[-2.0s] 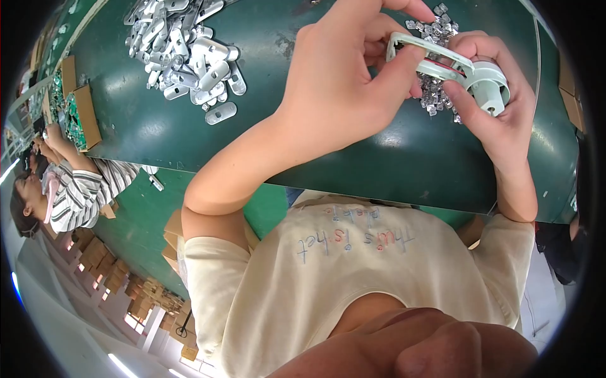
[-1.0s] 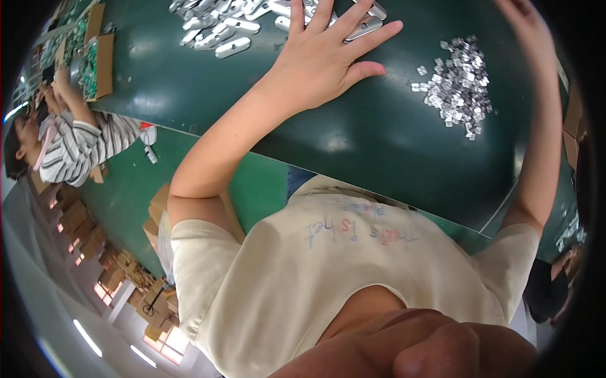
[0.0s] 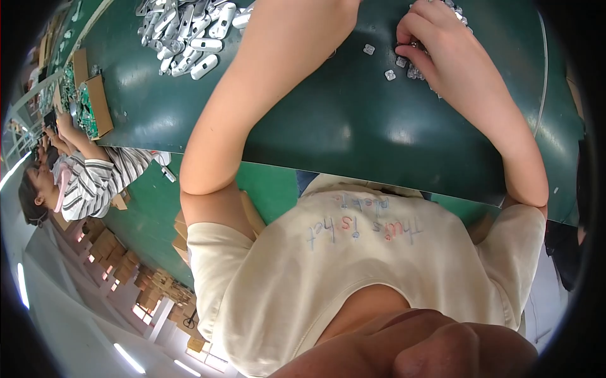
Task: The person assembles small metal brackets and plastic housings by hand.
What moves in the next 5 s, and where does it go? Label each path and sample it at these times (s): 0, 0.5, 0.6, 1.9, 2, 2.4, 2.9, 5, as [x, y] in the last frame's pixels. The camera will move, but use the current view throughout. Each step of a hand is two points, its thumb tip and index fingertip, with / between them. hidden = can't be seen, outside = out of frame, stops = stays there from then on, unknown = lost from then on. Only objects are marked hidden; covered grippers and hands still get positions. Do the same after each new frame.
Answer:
oblong silver plate: hidden [395, 3] [402, 8] [383, 4] [383, 2] outside [405, 0] hidden
small square silver piece: hidden [420, 7] [419, 7] [388, 4] [387, 2] outside [413, 0] hidden
left hand: outside [382, 7]/outside [383, 10]/outside [386, 19]/outside [386, 16]/outside [387, 15]/outside [406, 23]/outside outside
right hand: [410, 51]/[415, 42] [430, 19]/[427, 3] [429, 17]/[428, 1] unknown

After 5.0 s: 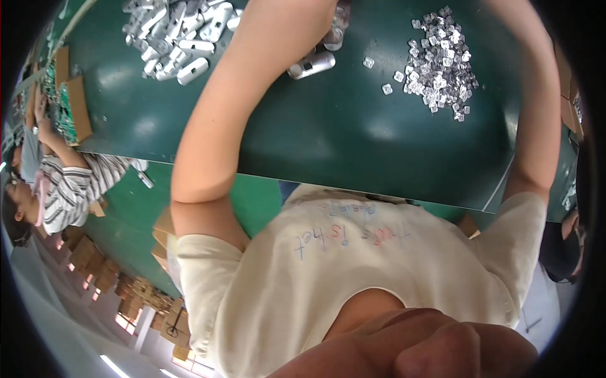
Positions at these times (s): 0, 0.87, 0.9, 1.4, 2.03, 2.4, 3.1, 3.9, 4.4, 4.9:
oblong silver plate: hidden [394, 15] [396, 17] [413, 14] [399, 21] [402, 22] [379, 19] [376, 18] [425, 12] hidden
small square silver piece: hidden [413, 16] [413, 16] [422, 16] [407, 21] [409, 23] [385, 20] [384, 20] [436, 14] hidden
left hand: outside [385, 19]/[387, 0] [387, 23]/[390, 2] [407, 35]/outside [402, 40]/[393, 13] [404, 39]/[395, 18] [384, 34]/[376, 12] [375, 31]/[372, 7] [423, 27]/outside [438, 56]/[447, 11]
right hand: outside [425, 24]/[423, 9] [423, 24]/[423, 9] [447, 26]/outside unknown

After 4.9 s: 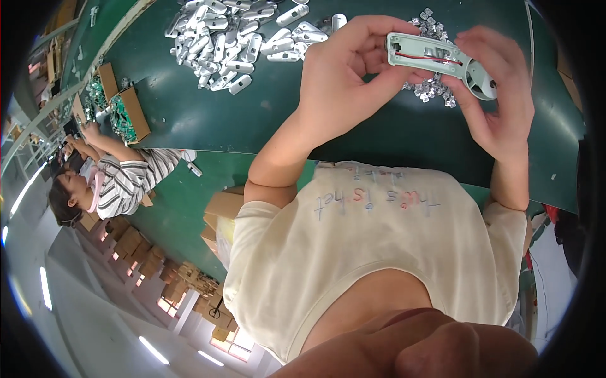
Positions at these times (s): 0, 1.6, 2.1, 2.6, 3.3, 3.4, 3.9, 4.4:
oblong silver plate: hidden hidden hidden [324, 5] [364, 13] [371, 15] [384, 41] [399, 48]
small square silver piece: hidden [382, 91] [382, 91] [382, 91] [407, 57] [411, 52] [389, 34] [402, 43]
left hand: [406, 68]/[410, 29] [300, 20]/[290, 12] [291, 10]/[284, 6] [328, 9]/[324, 2] [364, 20]/[363, 2] [366, 24]/[365, 11] [384, 52]/[383, 27] [395, 62]/[395, 30]

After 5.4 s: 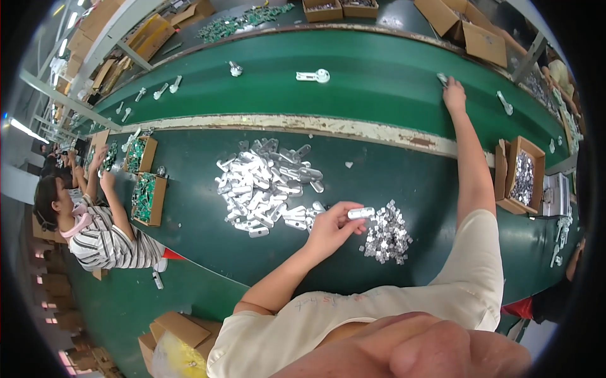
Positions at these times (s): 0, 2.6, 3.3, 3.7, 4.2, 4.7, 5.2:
oblong silver plate: hidden [321, 241] [334, 226] [358, 230] [369, 236] [378, 228] [366, 217]
small square silver piece: hidden [363, 245] [363, 242] [368, 230] [375, 228] [381, 227] [370, 217]
left hand: [361, 220]/[361, 208] [322, 244]/[318, 236] [335, 232]/[336, 226] [358, 234]/[357, 222] [368, 242]/[371, 228] [372, 234]/[373, 220] [364, 225]/[363, 209]

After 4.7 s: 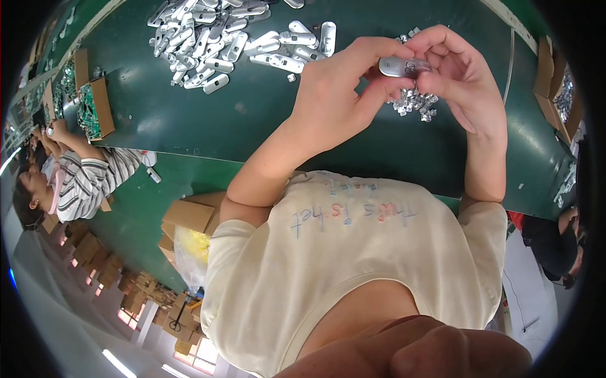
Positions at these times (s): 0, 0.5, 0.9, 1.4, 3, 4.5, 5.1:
oblong silver plate: [405, 68] [382, 48] [369, 36] hidden hidden hidden hidden
small square silver piece: [411, 68] [387, 49] [374, 37] hidden hidden hidden hidden
pale green plastic housing: hidden hidden outside [431, 82] hidden hidden hidden
oblong silver plate: hidden hidden hidden hidden hidden [315, 43] [346, 53]
small square silver piece: hidden hidden hidden hidden hidden [383, 74] [375, 64]
left hand: [395, 76]/[399, 54] [378, 59]/[375, 36] [372, 50]/[364, 26] [394, 86]/[400, 51] [282, 64]/[287, 53] [320, 41]/[294, 8] [328, 47]/[326, 31]

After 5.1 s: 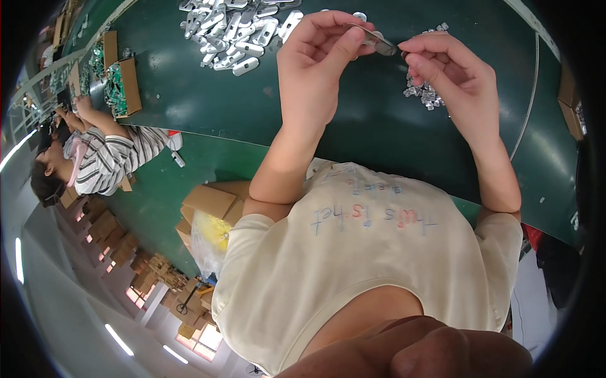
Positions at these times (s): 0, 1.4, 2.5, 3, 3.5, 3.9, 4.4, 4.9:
oblong silver plate: [376, 41] [406, 45] hidden hidden hidden hidden hidden hidden
pale green plastic housing: hidden hidden [442, 75] [439, 75] [431, 54] hidden hidden hidden
left hand: [358, 33]/[356, 19] [398, 53]/[397, 31] [422, 89]/[422, 48] [421, 71]/[421, 40] [399, 50]/[381, 17] [356, 30]/[350, 24] [344, 19]/[336, 13] [346, 24]/[344, 14]

